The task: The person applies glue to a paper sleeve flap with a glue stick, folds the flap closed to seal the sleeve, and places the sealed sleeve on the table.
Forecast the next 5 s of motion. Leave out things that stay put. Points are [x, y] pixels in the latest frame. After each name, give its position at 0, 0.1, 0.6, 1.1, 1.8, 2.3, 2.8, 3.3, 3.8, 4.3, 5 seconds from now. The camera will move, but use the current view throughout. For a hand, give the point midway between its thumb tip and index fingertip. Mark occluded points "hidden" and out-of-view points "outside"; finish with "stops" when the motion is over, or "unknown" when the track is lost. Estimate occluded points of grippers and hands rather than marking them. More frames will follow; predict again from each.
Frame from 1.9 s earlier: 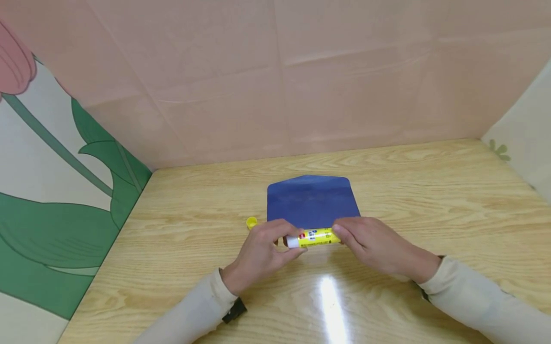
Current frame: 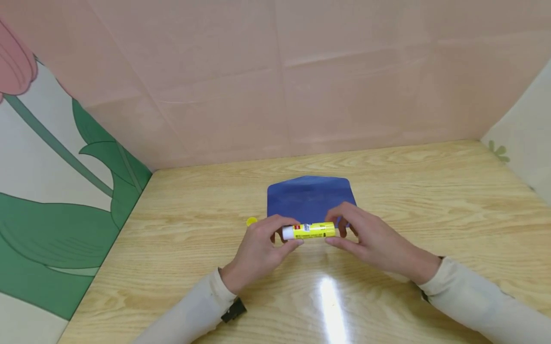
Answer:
yellow glue stick: [309, 230] [309, 231] [309, 233] [309, 235] [309, 236] [310, 238] [311, 239] [311, 239] [312, 238] [315, 238] [327, 250]
left hand: [312, 236] [312, 236] [311, 239] [310, 241] [311, 241] [312, 244] [313, 246] [313, 245] [315, 245] [317, 245] [328, 257]
right hand: [338, 234] [338, 234] [339, 238] [339, 239] [340, 240] [341, 241] [343, 243] [344, 243] [346, 240] [346, 244] [343, 262]

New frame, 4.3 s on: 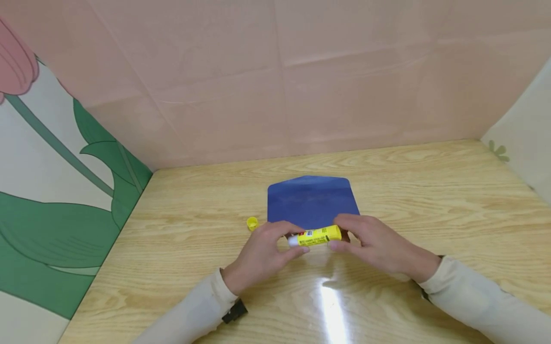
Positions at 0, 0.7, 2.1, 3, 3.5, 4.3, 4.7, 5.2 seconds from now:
yellow glue stick: [315, 237] [327, 250] [335, 259] [340, 243] [348, 217] [346, 219] [344, 223] [344, 223]
blue paper envelope: [311, 204] [311, 204] [311, 204] [311, 204] [311, 204] [311, 204] [311, 206] [316, 216]
left hand: [317, 244] [328, 256] [337, 269] [327, 255] [295, 231] [309, 238] [309, 240] [314, 254]
right hand: [346, 243] [343, 261] [344, 270] [350, 250] [359, 225] [356, 224] [355, 227] [354, 228]

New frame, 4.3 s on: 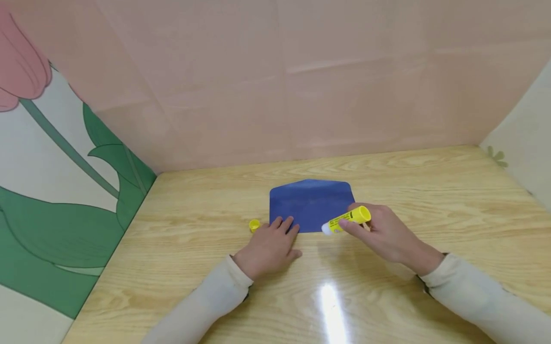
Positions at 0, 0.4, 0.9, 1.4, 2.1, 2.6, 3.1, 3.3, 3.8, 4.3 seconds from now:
yellow glue stick: [346, 221] [345, 225] [345, 225] [340, 226] [287, 208] [274, 210] [276, 211] [277, 210] [284, 210] [290, 209]
blue paper envelope: [312, 206] [312, 208] [317, 218] [318, 227] stops
left hand: [310, 240] [310, 242] [315, 255] [315, 268] [314, 268] [313, 267] [314, 267] [315, 268] [316, 273] unknown
right hand: [356, 226] [356, 229] [354, 230] [349, 230] [299, 216] [287, 218] [289, 218] [290, 218] [297, 218] [303, 218]

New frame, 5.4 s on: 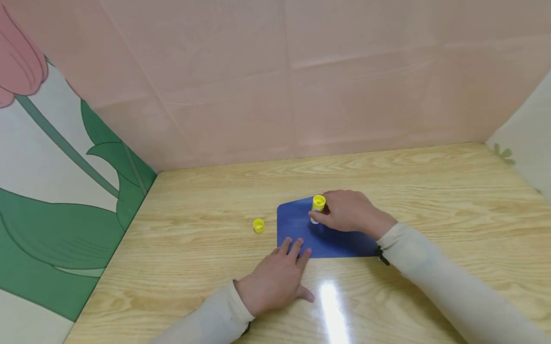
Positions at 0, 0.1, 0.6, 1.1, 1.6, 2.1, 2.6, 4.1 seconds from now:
yellow glue stick: [317, 209] [320, 208] [341, 208] [361, 206] [370, 204] [370, 203] [370, 203] [379, 198]
right hand: [331, 216] [334, 216] [355, 216] [375, 215] [385, 214] [386, 213] [386, 213] [393, 207]

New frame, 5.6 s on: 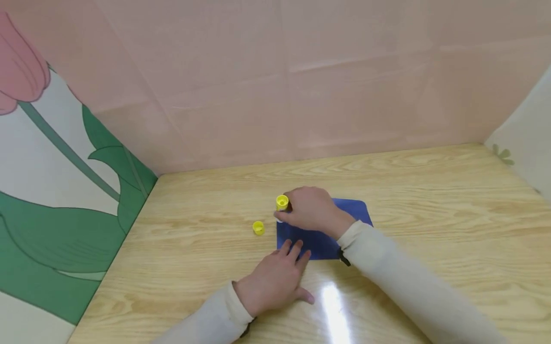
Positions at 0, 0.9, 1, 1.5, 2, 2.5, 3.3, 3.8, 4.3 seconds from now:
yellow glue stick: [282, 209] [278, 213] [280, 213] [279, 214] [283, 214] [293, 212] [312, 212] [326, 211] [343, 210]
right hand: [294, 217] [282, 217] [283, 218] [285, 220] [289, 222] [299, 219] [317, 219] [331, 218] [349, 217]

